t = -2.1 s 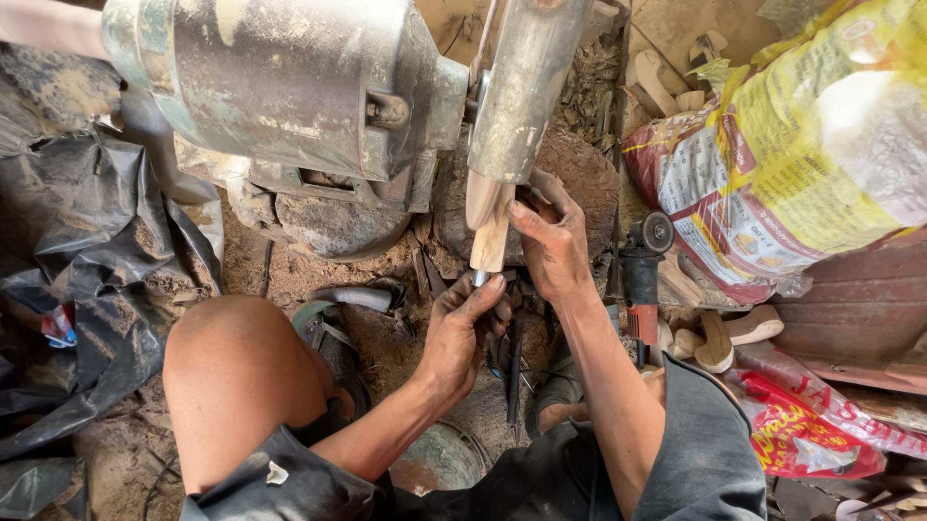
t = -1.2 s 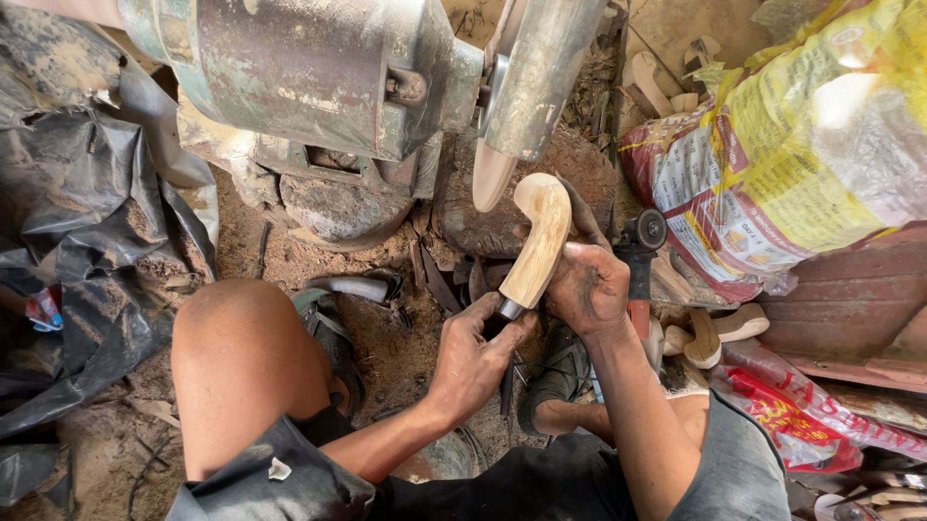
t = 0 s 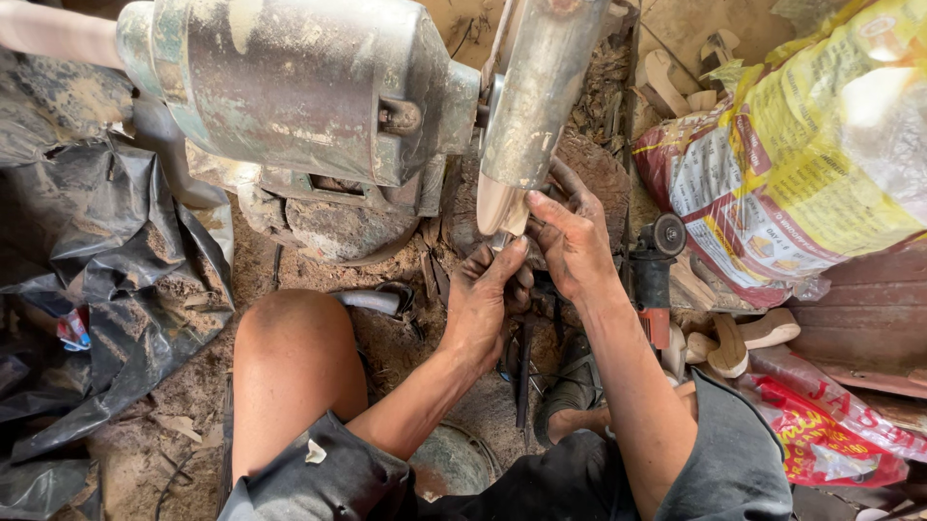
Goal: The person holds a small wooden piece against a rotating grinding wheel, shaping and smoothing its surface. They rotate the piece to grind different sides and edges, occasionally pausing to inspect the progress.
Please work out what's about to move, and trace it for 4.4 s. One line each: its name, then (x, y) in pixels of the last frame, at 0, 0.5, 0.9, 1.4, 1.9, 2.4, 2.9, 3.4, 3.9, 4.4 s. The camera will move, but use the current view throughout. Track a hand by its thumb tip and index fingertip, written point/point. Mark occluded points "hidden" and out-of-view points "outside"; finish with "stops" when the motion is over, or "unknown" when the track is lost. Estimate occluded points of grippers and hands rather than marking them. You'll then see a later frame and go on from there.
curved wooden handle with metal ferrule: (516, 214) (519, 205) (512, 215) (520, 226) (558, 211) (527, 199) (520, 203) (522, 205) (515, 213) (515, 240)
left hand: (519, 248)/(519, 258) (520, 230)/(520, 241) (517, 243)/(516, 255) (523, 279)/(533, 302) (539, 283)/(537, 289) (527, 252)/(534, 264) (518, 234)/(520, 244) (523, 227)/(525, 237) (514, 242)/(519, 251) (522, 301)/(523, 316)
right hand: (537, 198)/(539, 156) (538, 179)/(543, 139) (525, 192)/(527, 151) (559, 239)/(540, 218) (559, 231)/(550, 212) (543, 187)/(524, 175) (538, 175)/(522, 160) (539, 169)/(527, 155) (530, 188)/(516, 179) (528, 231)/(514, 206)

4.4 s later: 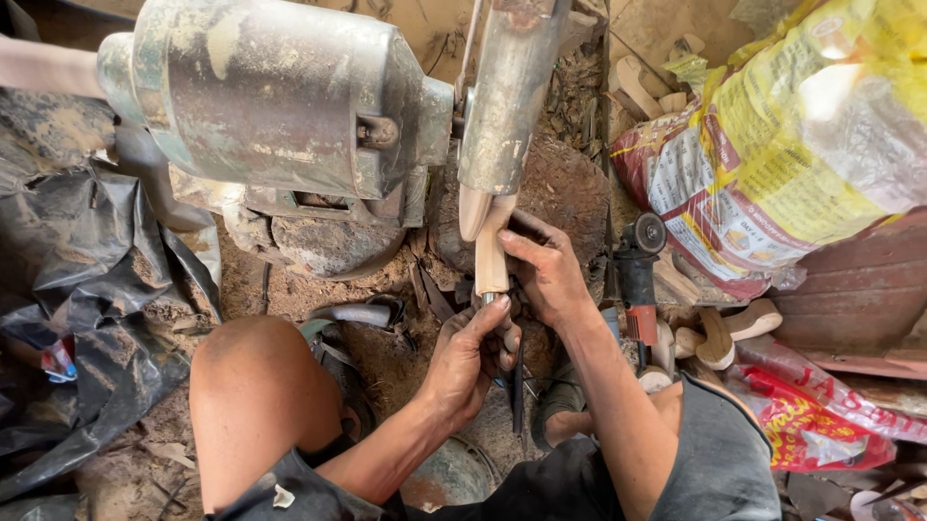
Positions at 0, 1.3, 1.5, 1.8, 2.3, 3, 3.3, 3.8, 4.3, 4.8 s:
curved wooden handle with metal ferrule: (492, 243) (498, 214) (501, 211) (495, 218) (483, 245) (520, 260) (499, 248) (487, 239) (499, 218) (502, 213)
left hand: (502, 301)/(505, 316) (501, 232)/(503, 239) (502, 227)/(505, 237) (497, 242)/(496, 255) (491, 282)/(493, 294) (527, 342)/(532, 346) (508, 321)/(516, 335) (492, 276)/(500, 287) (502, 242)/(506, 249) (501, 228)/(506, 233)
right hand: (505, 234)/(491, 210) (513, 170)/(499, 162) (513, 166)/(501, 160) (510, 180)/(497, 168) (501, 219)/(489, 203) (546, 263)/(511, 244) (517, 252)/(502, 225) (500, 213)/(484, 199) (510, 178)/(499, 175) (514, 172)/(502, 169)

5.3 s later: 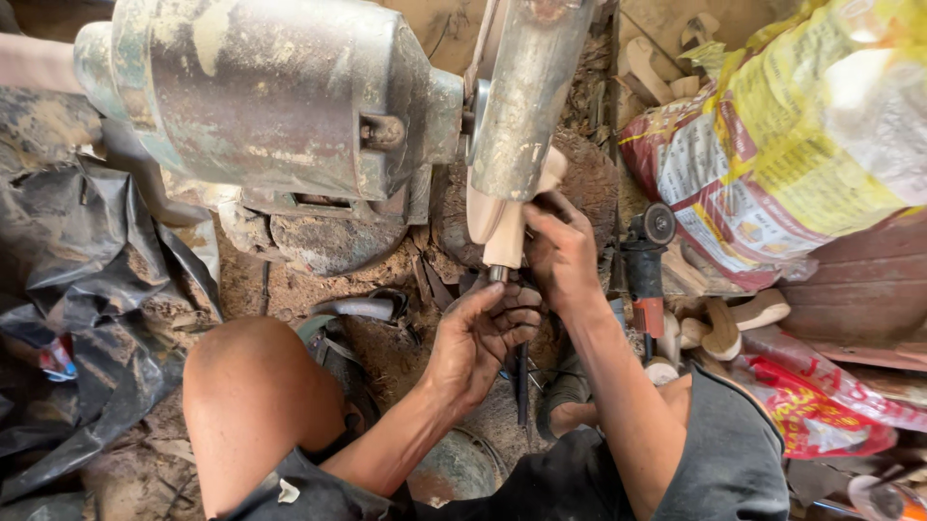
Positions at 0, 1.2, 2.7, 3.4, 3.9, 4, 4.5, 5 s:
curved wooden handle with metal ferrule: (511, 224) (539, 241) (530, 231) (500, 274) (498, 263) (497, 259) (499, 240) (508, 219)
left hand: (494, 288)/(510, 289) (535, 307)/(539, 301) (527, 300)/(498, 278) (521, 348)/(526, 338) (521, 335)/(530, 335) (516, 328)/(526, 328) (513, 285)/(516, 285) (511, 248)/(512, 250)
right hand: (534, 209)/(523, 180) (558, 247)/(534, 230) (558, 219)/(541, 183) (511, 290)/(511, 207) (506, 258)/(509, 196) (507, 248)/(511, 188) (514, 198)/(521, 156) (524, 163)/(527, 128)

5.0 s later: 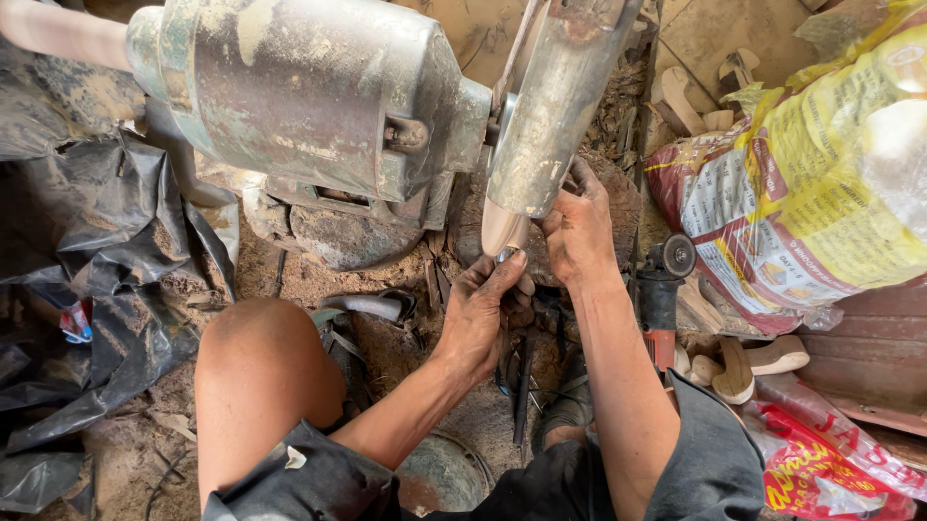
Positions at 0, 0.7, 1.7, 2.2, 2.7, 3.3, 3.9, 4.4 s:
curved wooden handle with metal ferrule: (519, 233) (520, 229) (519, 281) (537, 306) (507, 298) (508, 267) (521, 240) (524, 233)
left hand: (518, 263)/(519, 264) (517, 255)/(520, 261) (529, 360)/(526, 357) (532, 381)/(512, 347) (531, 377)/(530, 356) (520, 327)/(524, 323) (523, 271)/(526, 276) (525, 257)/(528, 260)
right hand: (541, 179)/(547, 144) (548, 175)/(556, 149) (539, 279)/(544, 218) (558, 312)/(561, 237) (517, 307)/(518, 232) (528, 227)/(534, 193) (549, 185)/(564, 159) (553, 173)/(565, 149)

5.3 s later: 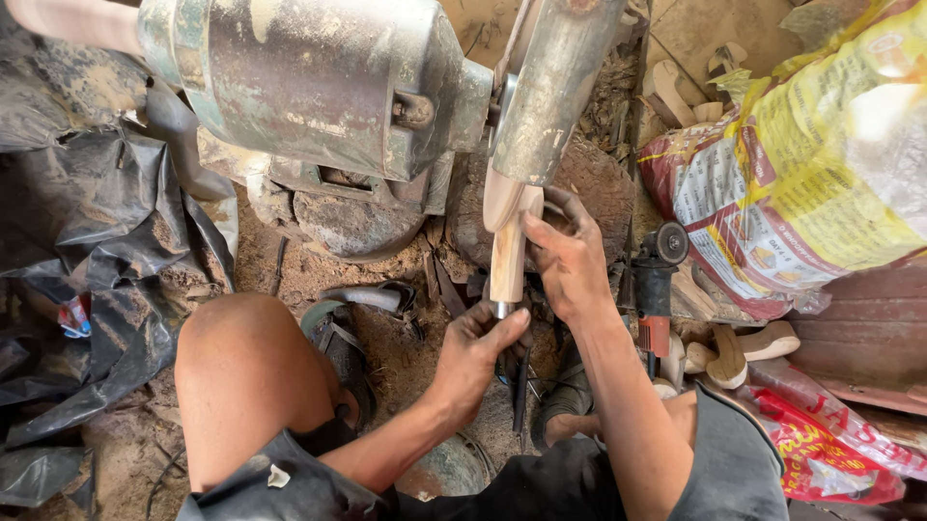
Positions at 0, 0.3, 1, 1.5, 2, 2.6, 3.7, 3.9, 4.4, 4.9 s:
curved wooden handle with metal ferrule: (511, 246) (532, 254) (556, 255) (541, 200) (530, 196) (530, 196) (513, 223) (509, 236) (528, 245) (517, 222)
left hand: (524, 315)/(520, 319) (530, 328)/(501, 303) (539, 333)/(540, 329) (528, 264)/(536, 272) (527, 226)/(527, 238) (530, 221)/(526, 232) (518, 277)/(520, 292) (519, 301)/(520, 316) (531, 321)/(534, 328) (522, 254)/(524, 263)
right hand: (533, 215)/(538, 187) (566, 235)/(544, 207) (575, 262)/(544, 235) (556, 219)/(540, 194) (549, 173)/(544, 153) (541, 165)/(542, 152) (514, 225)/(517, 207) (512, 251)/(511, 231) (543, 262)/(526, 240) (533, 194)/(523, 175)

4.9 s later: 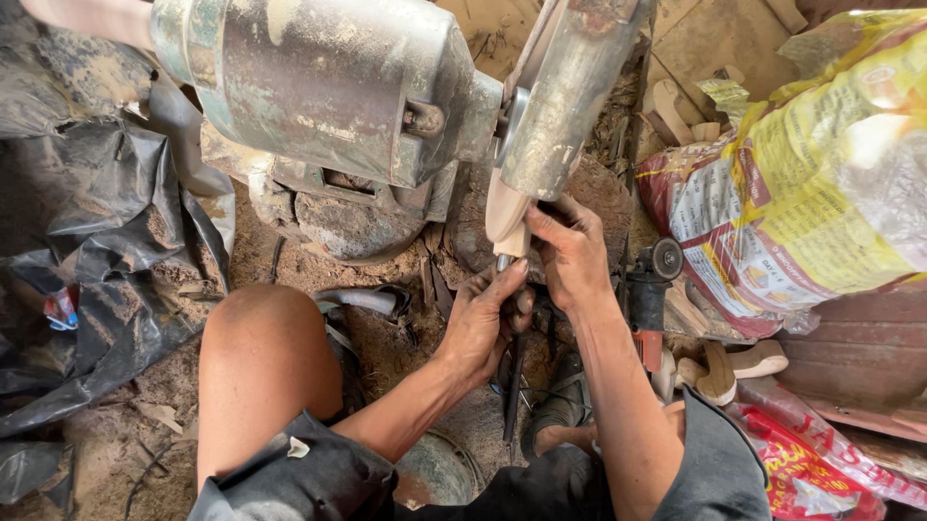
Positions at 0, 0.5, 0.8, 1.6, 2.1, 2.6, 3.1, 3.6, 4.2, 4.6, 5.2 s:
curved wooden handle with metal ferrule: (516, 236) (529, 212) (523, 222) (556, 294) (553, 237) (539, 224) (532, 219) (533, 215) (522, 222) (509, 244) (525, 285)
left hand: (520, 268)/(521, 277) (527, 232)/(525, 241) (517, 245)/(519, 256) (515, 359)/(516, 338) (510, 293)/(519, 290) (526, 291)/(531, 289) (515, 261)/(521, 271) (513, 244)/(519, 252) (499, 269)/(512, 272) (494, 304)/(505, 305) (514, 361)/(490, 335)
right hand: (533, 209)/(524, 189) (541, 180)/(537, 167) (530, 197)/(530, 173) (571, 313)/(569, 281) (559, 259)/(555, 239) (556, 238)/(539, 223) (547, 217)/(540, 192) (544, 203)/(550, 184) (523, 229)/(537, 195) (506, 261)/(511, 238) (540, 307)/(523, 278)

